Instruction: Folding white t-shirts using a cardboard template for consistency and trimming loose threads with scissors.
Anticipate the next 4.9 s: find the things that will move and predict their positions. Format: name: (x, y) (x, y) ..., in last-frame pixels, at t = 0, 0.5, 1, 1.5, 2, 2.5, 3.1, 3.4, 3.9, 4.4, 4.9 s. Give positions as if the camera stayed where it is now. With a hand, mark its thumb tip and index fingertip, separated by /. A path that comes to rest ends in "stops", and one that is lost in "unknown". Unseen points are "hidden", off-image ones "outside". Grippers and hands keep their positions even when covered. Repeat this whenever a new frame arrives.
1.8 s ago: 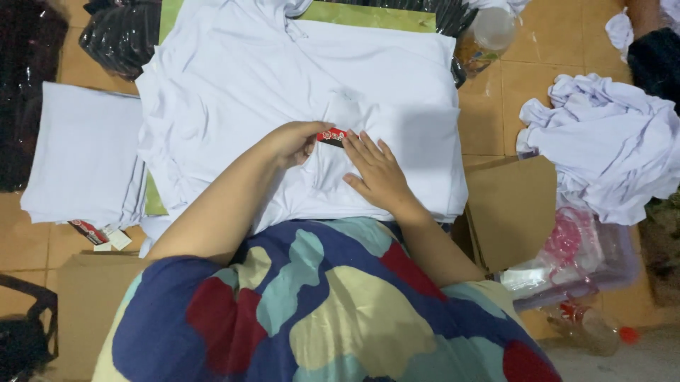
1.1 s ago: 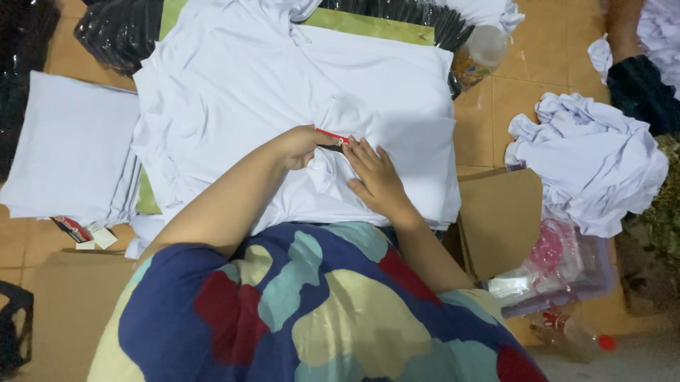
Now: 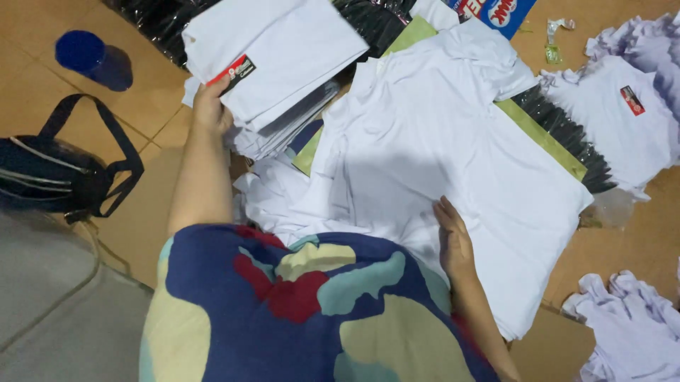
folded white shirt with red tag: (274, 53) (254, 81) stops
white long-sleeved shirt: (425, 164) (425, 164) (425, 164) (437, 164) (461, 173) (424, 174) (444, 177) (442, 180) (450, 179) (437, 185) (443, 176)
left hand: (226, 78)/(221, 67) (214, 103)/(204, 99) (271, 98)/(272, 98) (337, 110)/(323, 100) (338, 118)/(327, 88) (396, 78)/(388, 64) (399, 83)/(395, 69) (392, 80)/(392, 75) (395, 73)/(393, 68) (391, 52)/(389, 54) (424, 50)/(416, 49)
right hand: (454, 229)/(432, 206) (437, 232)/(420, 206) (469, 224)/(474, 211) (504, 269)/(528, 264) (557, 254)/(555, 244) (570, 225)/(569, 234) (536, 265)/(535, 270) (526, 250)/(527, 260) (530, 296)/(540, 289) (608, 249)/(608, 247) (601, 189)/(602, 186)

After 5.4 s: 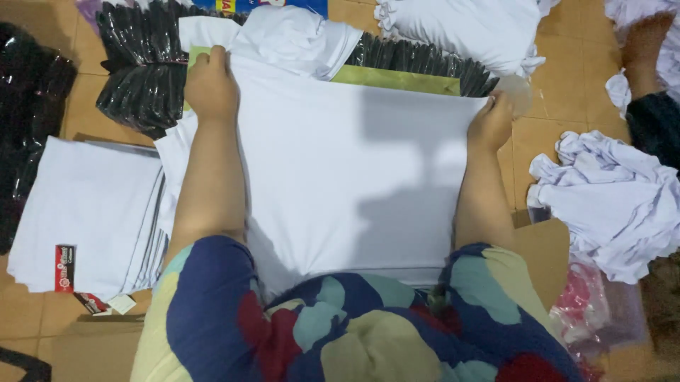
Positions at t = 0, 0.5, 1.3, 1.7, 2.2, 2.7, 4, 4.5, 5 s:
white long-sleeved shirt: (340, 175) (331, 176) (319, 170) (315, 173) (314, 173) (313, 179) (329, 183) (329, 183) (304, 189)
brown cardboard template: (542, 257) (542, 257) (542, 257) (542, 257) (542, 257) (542, 257) (542, 257) (525, 273) (591, 278)
left hand: (221, 59)/(219, 56) (241, 140)/(231, 108) (203, 232)/(202, 239) (208, 240)/(191, 230) (227, 274)/(224, 263) (236, 289)/(224, 291) (198, 186)/(193, 160) (198, 185)/(186, 179) (185, 203)/(165, 207)
right hand: (491, 100)/(491, 95) (483, 147)/(497, 122) (482, 236)/(486, 238) (458, 243)/(469, 228) (483, 251)/(474, 244) (475, 261)/(469, 248) (485, 228)/(498, 215) (478, 291)/(502, 272) (605, 257)/(611, 249)

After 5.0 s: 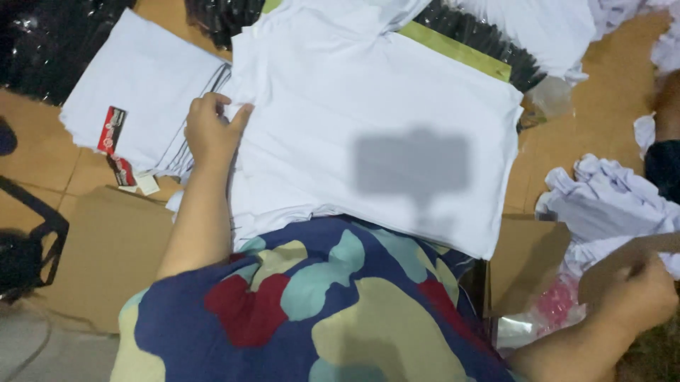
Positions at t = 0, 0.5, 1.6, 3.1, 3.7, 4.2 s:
white long-sleeved shirt: (367, 127) (360, 121) (365, 134) (383, 128) (385, 127) (385, 136)
brown cardboard template: (632, 271) (447, 130) (380, 95) (329, 100) (329, 101) (335, 95)
left hand: (249, 109)/(230, 108) (239, 110)/(231, 107) (240, 109)/(234, 109) (275, 211)/(266, 211) (262, 222)/(252, 228) (232, 267)/(204, 264)
right hand: (632, 269)/(640, 262) (485, 133)/(482, 125) (419, 119)/(423, 118) (341, 166)/(340, 136) (347, 161)/(339, 134) (396, 215)/(387, 198)

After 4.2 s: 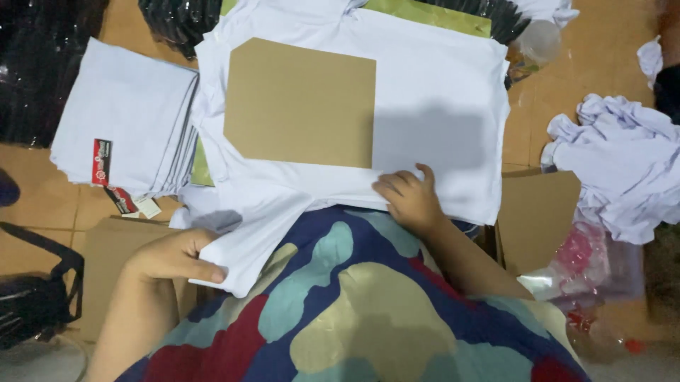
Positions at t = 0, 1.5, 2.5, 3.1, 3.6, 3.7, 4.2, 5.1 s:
white long-sleeved shirt: (361, 122) (349, 130) (356, 127) (358, 124) (361, 118) (361, 119) (351, 119) (344, 136)
left hand: (225, 280)/(197, 281) (226, 121)/(220, 120) (244, 129)/(237, 130) (238, 115)/(229, 103) (237, 118)/(237, 98) (250, 130)/(248, 111) (255, 161)/(269, 130) (279, 140)/(269, 111)
right hand: (386, 200)/(375, 184) (500, 151)/(497, 156) (498, 151)/(496, 154) (506, 153)/(501, 161) (506, 156)/(517, 153) (505, 160)/(521, 152) (489, 187)/(487, 162) (440, 148)/(427, 141)

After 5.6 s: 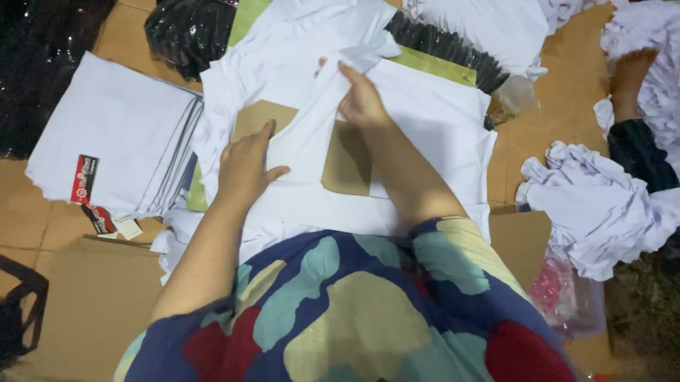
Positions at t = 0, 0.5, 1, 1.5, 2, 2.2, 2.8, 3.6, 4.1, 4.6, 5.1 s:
white long-sleeved shirt: (351, 159) (348, 165) (353, 159) (370, 156) (374, 155) (373, 152) (353, 146) (351, 150) (357, 148) (348, 156) (357, 152)
left hand: (285, 173)/(271, 126) (273, 164)/(268, 157) (262, 159)/(267, 156) (271, 162)/(277, 162) (273, 166)/(277, 164) (272, 161)/(273, 163) (262, 58)/(262, 60) (297, 50)/(275, 51) (292, 86)/(281, 90) (272, 139)/(268, 143) (280, 141)/(266, 148)
right hand: (347, 66)/(337, 58) (480, 10)/(486, 0) (520, 98)/(527, 97) (489, 198)/(494, 195) (483, 180)/(488, 175) (452, 174)/(464, 152) (361, 111)/(359, 111) (352, 124)/(355, 118) (352, 125)/(360, 92) (397, 135)/(395, 120) (512, 191)/(509, 176)

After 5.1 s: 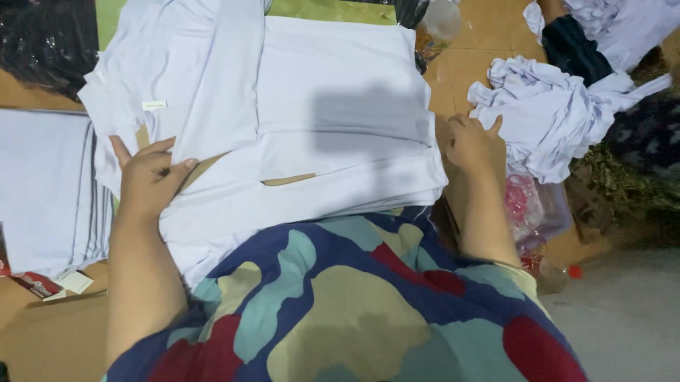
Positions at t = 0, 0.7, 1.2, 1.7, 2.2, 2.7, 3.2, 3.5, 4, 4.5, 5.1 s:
white long-sleeved shirt: (282, 149) (275, 156) (261, 163) (269, 172) (280, 165) (290, 152) (306, 157) (316, 158) (316, 158) (329, 150) (325, 150)
left hand: (192, 164)/(181, 175) (189, 172)/(170, 185) (193, 182)/(183, 170) (170, 197)/(182, 186) (178, 184)/(170, 178) (218, 169)/(213, 137) (303, 208)/(288, 146) (299, 202)/(285, 140) (395, 154)/(404, 150) (420, 149)/(428, 143) (426, 158)/(425, 157)
right hand: (452, 137)/(446, 123) (279, 75)/(283, 78) (303, 14)/outside (492, 297)/(487, 296) (434, 153)/(438, 146) (446, 148)/(445, 145) (435, 145)/(434, 142) (461, 208)/(459, 211) (408, 266)/(418, 267) (403, 270)/(413, 272) (410, 265)/(413, 272)

